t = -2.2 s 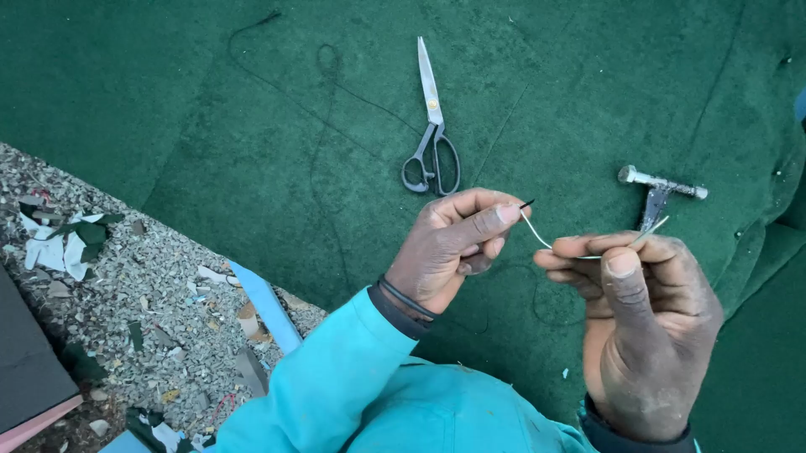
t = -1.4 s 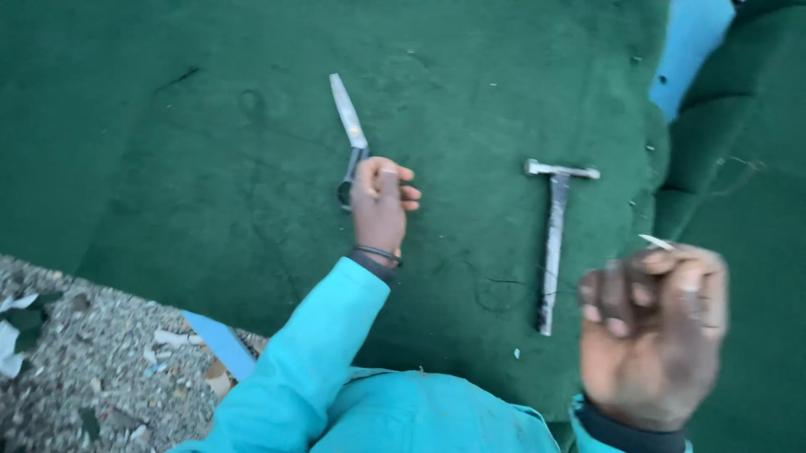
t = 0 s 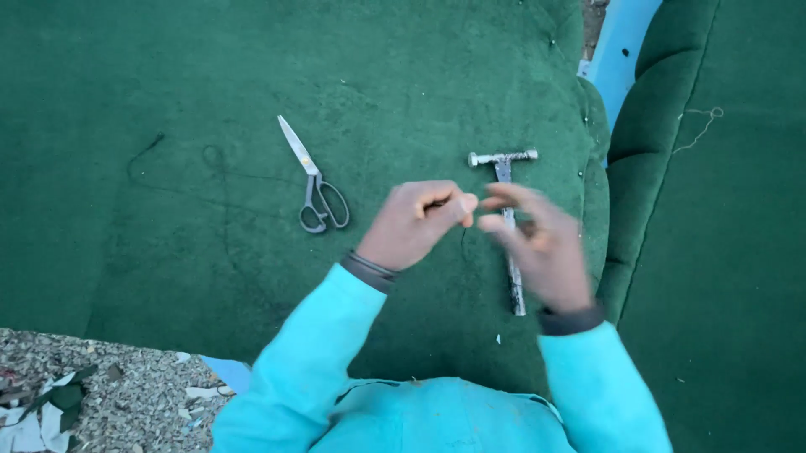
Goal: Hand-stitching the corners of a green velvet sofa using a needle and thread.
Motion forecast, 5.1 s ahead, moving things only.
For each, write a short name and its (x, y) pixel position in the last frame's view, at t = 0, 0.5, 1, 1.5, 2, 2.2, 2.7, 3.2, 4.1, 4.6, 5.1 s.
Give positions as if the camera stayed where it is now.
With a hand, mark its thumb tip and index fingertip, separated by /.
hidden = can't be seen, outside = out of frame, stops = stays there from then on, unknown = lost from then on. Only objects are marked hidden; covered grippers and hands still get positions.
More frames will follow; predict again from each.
curved silver needle: hidden (507, 240) (513, 257) (512, 231) (511, 200) (492, 198) (449, 193) hidden hidden (439, 201) (439, 200)
dark sewing thread: (466, 237) (470, 264) (457, 260) (446, 222) (406, 216) (410, 219) (432, 233) (429, 241) (418, 240) (443, 247) (442, 239)
left hand: (467, 200)/(467, 219) (349, 186)/(366, 200) (262, 158)/(288, 152) (430, 200)/(442, 245) (367, 183)/(426, 224) (372, 183)/(431, 228) (365, 178)/(427, 231) (391, 179)/(431, 228) (416, 202)/(423, 196) (443, 241)/(438, 235) (423, 214)/(428, 219)
right hand: (492, 221)/(496, 194) (475, 236)/(473, 235) (483, 260)/(480, 256) (439, 242)/(443, 198) (471, 196)/(477, 187) (443, 216)/(449, 195) (457, 203)/(452, 201) (431, 227)/(419, 209) (420, 238)/(424, 238) (428, 221)/(428, 221) (444, 215)/(443, 228)

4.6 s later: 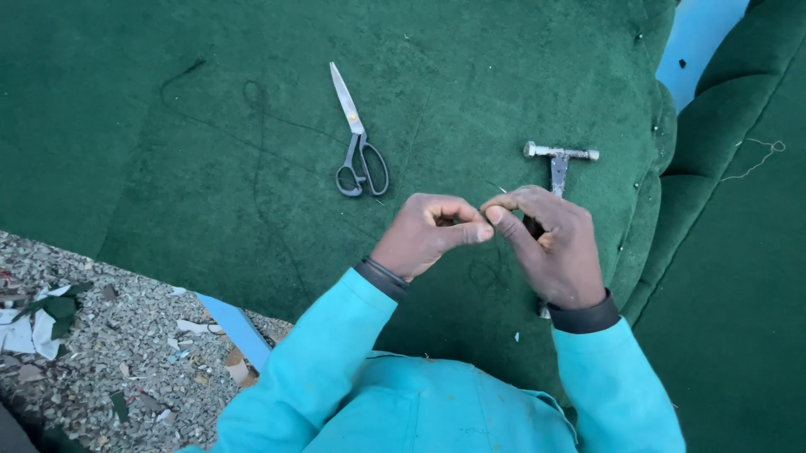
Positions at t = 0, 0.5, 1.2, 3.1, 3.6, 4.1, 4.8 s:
curved silver needle: (501, 190) (500, 189) (499, 187) outside outside (655, 255) (637, 320)
dark sewing thread: (494, 239) (493, 230) (466, 228) outside hidden hidden hidden
left hand: (493, 233)/(488, 225) (479, 200)/(483, 207) (469, 195)/(474, 202) (593, 222)/(570, 179) (601, 217)/(585, 181) (594, 220)/(584, 190) (587, 214)/(575, 186)
right hand: (486, 209)/(485, 209) (502, 206)/(496, 219) (472, 207)/(476, 197) outside outside (658, 253)/(650, 252) (648, 312)/(640, 309)

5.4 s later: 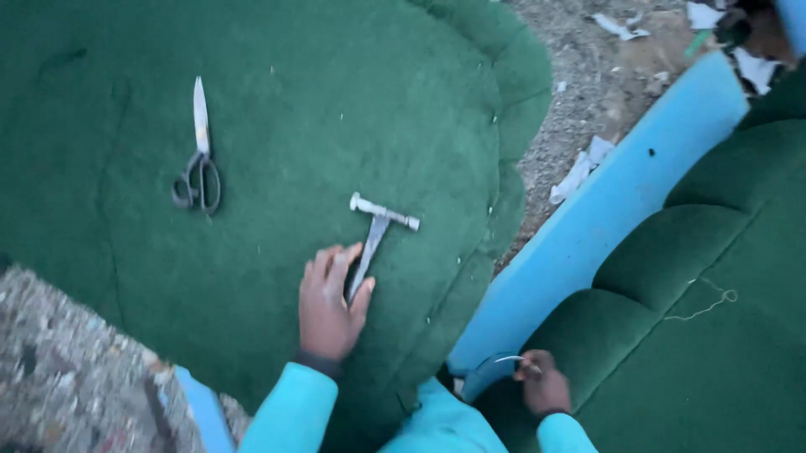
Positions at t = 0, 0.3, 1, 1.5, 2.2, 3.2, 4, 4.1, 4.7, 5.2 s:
curved silver needle: (510, 359) (614, 248) (534, 89) (509, 90) (501, 80) (487, 89) (505, 82) (521, 88) (545, 95) (522, 83)
metal T-shaped hammer: (365, 258) (364, 261) (353, 264) stops
left hand: (370, 278)/(359, 247) (364, 280)/(356, 248) (357, 281)/(352, 248) (445, 149)/(422, 123) (476, 82)/(468, 83) (480, 83)/(480, 72) (484, 78)/(487, 72) (488, 76)/(486, 66) (514, 79)/(520, 57) (501, 87)/(488, 84)
right hand: (531, 366)/(523, 360) (641, 255)/(643, 252) (533, 111)/(534, 122) (516, 107)/(514, 118) (510, 98)/(510, 98) (493, 116)/(493, 118) (484, 99)/(487, 99) (501, 97)/(502, 99) (522, 110)/(523, 109) (492, 97)/(502, 107)

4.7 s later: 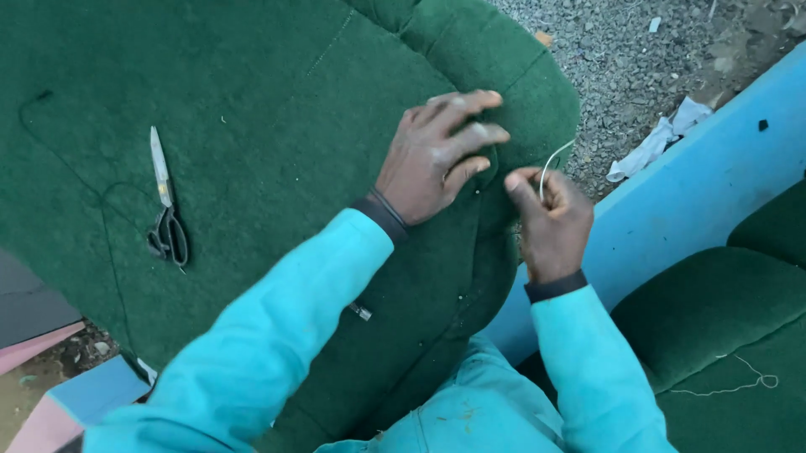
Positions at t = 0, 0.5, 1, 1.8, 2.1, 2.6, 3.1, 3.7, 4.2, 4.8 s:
curved silver needle: (547, 165) (514, 152) (522, 151) (476, 166) (475, 166) (470, 165) (473, 148) (473, 149) (469, 153) (473, 144)
left hand: (494, 161)/(505, 133) (492, 147)/(472, 146) (492, 155)/(467, 143) (470, 154)/(467, 140) (465, 154)/(464, 137) (463, 156)/(462, 140) (461, 154)/(461, 139) (456, 153)/(461, 135) stops
right hand: (513, 184)/(518, 177) (472, 169)/(487, 178) (486, 167)/(498, 172) (485, 193)/(494, 202) (482, 191)/(493, 200) (482, 177)/(478, 200) (478, 165)/(484, 175) (474, 164)/(485, 174) (469, 166)/(476, 173) (471, 162)/(482, 169)

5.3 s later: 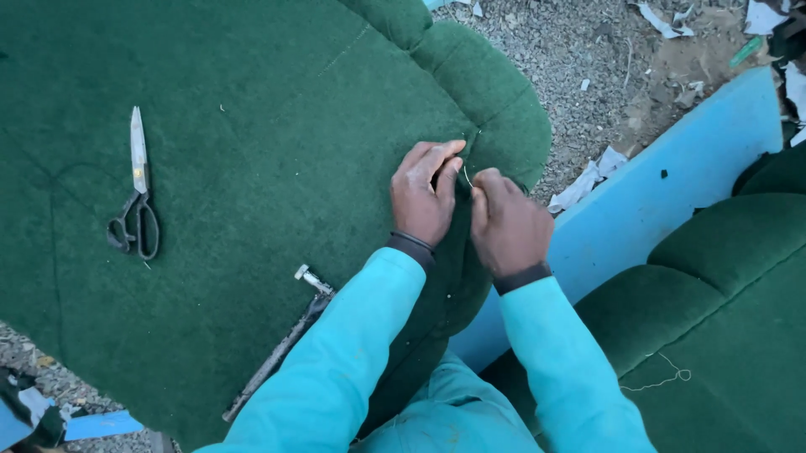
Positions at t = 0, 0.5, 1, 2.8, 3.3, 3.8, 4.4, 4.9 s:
curved silver needle: (467, 176) (493, 121) hidden hidden hidden hidden (520, 154) (477, 144)
dark sewing thread: hidden hidden hidden hidden hidden (514, 178) (474, 80) (472, 79)
left hand: (458, 156)/(464, 141) (462, 141)/(460, 119) (499, 122)/(492, 110) unknown
right hand: (476, 191)/(477, 186) (467, 166)/(474, 158) (490, 131)/(506, 102) unknown

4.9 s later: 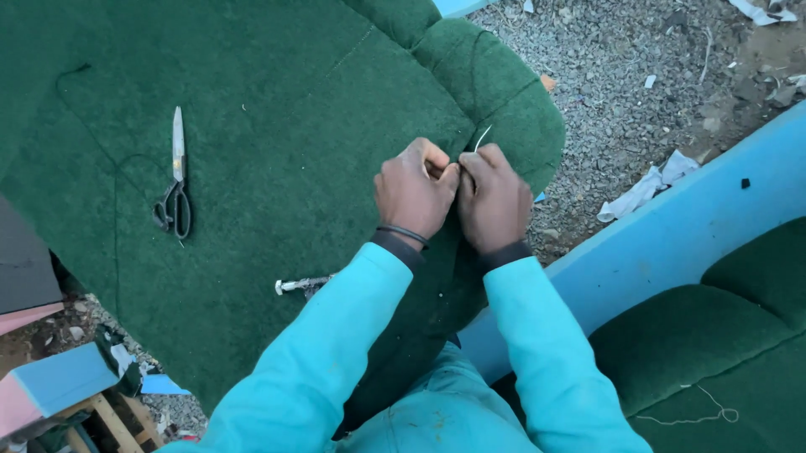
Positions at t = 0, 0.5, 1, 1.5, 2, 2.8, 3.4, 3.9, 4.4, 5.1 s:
curved silver needle: (481, 140) (490, 172) (536, 100) (511, 95) (513, 95) (516, 91) (531, 89) (476, 102) (486, 109) (480, 112)
dark sewing thread: (475, 73) (476, 73) (473, 62) (475, 66) (475, 66) (478, 69) (472, 63) (503, 121) (520, 126) (514, 128)
left hand: (452, 168)/(441, 167) (442, 139)/(441, 127) (496, 290)/(452, 204) (488, 281)/(455, 211) (486, 280)/(454, 210) (482, 281)/(447, 214) (469, 157)/(467, 139) (474, 167)/(475, 153) (473, 161)/(472, 167) (475, 164)/(476, 163)
right hand: (463, 169)/(459, 162) (480, 177)/(475, 141) (471, 131)/(502, 118) (474, 133)/(492, 137) (479, 128)/(489, 133) (484, 127)/(491, 120) (534, 96)/(515, 73) (485, 79)/(491, 68) (489, 86)/(496, 76) (482, 91)/(493, 89)

